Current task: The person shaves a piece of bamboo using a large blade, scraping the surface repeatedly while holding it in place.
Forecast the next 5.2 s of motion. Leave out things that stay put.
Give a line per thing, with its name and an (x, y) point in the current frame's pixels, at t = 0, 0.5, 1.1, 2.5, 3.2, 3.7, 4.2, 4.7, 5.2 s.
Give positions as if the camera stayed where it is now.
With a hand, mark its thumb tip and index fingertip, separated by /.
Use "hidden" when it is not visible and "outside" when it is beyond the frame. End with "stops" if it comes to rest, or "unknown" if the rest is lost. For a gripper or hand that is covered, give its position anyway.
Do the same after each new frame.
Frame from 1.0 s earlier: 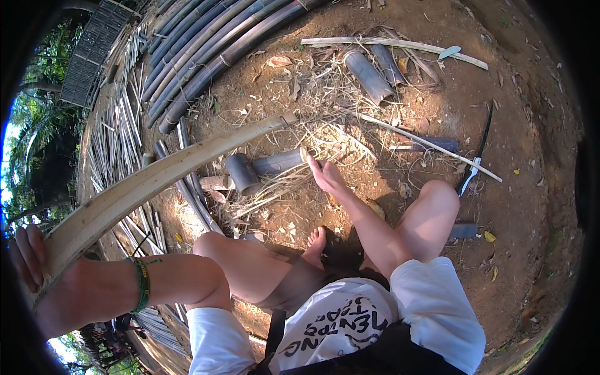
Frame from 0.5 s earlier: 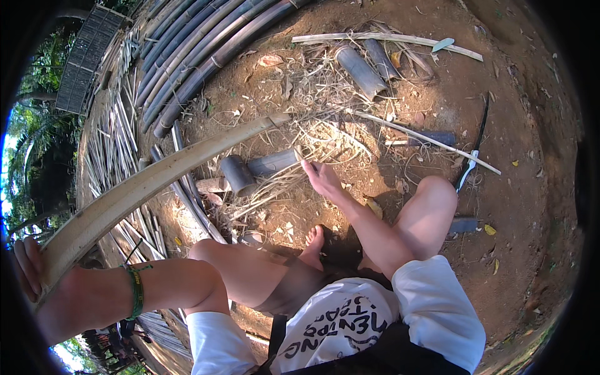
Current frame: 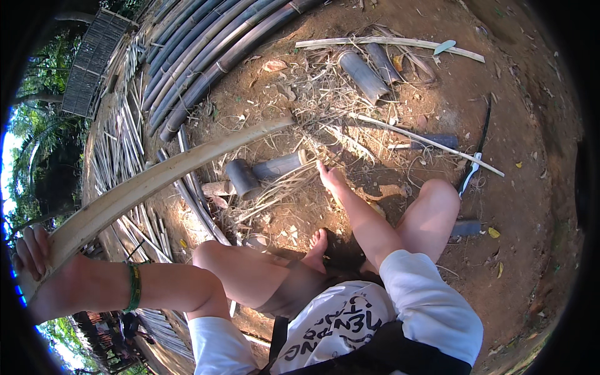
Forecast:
long split bamboo strip: (165, 178) (165, 172) (158, 166) (162, 172) (159, 193) (145, 174) (158, 176) (155, 170) (149, 157)
machete with wooden handle: (310, 146) (293, 147) (308, 147) (289, 158) (289, 156) (267, 148) (286, 152) (293, 149) (281, 157)
right hand: (315, 163)/(323, 180) (302, 159)/(307, 179) (316, 162)/(323, 184) (301, 177)/(311, 193) (299, 172)/(309, 185) (295, 181)/(304, 192) (302, 170)/(312, 185) (300, 169)/(305, 185) (292, 183)/(297, 195)

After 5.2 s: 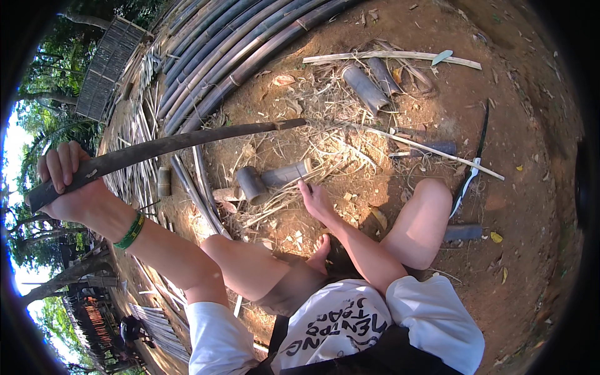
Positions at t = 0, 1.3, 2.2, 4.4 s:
long split bamboo strip: (173, 143) (179, 138) (181, 146) (216, 153)
machete with wooden handle: (291, 159) (305, 152) (229, 147) (313, 145)
left hand: (30, 191)/(47, 180) (35, 187)/(50, 179) (21, 196)/(45, 199) (54, 238)/(66, 240)
right hand: (299, 184)/(304, 196) (310, 170)/(314, 188) (268, 195)/(283, 202) (322, 157)/(327, 175)

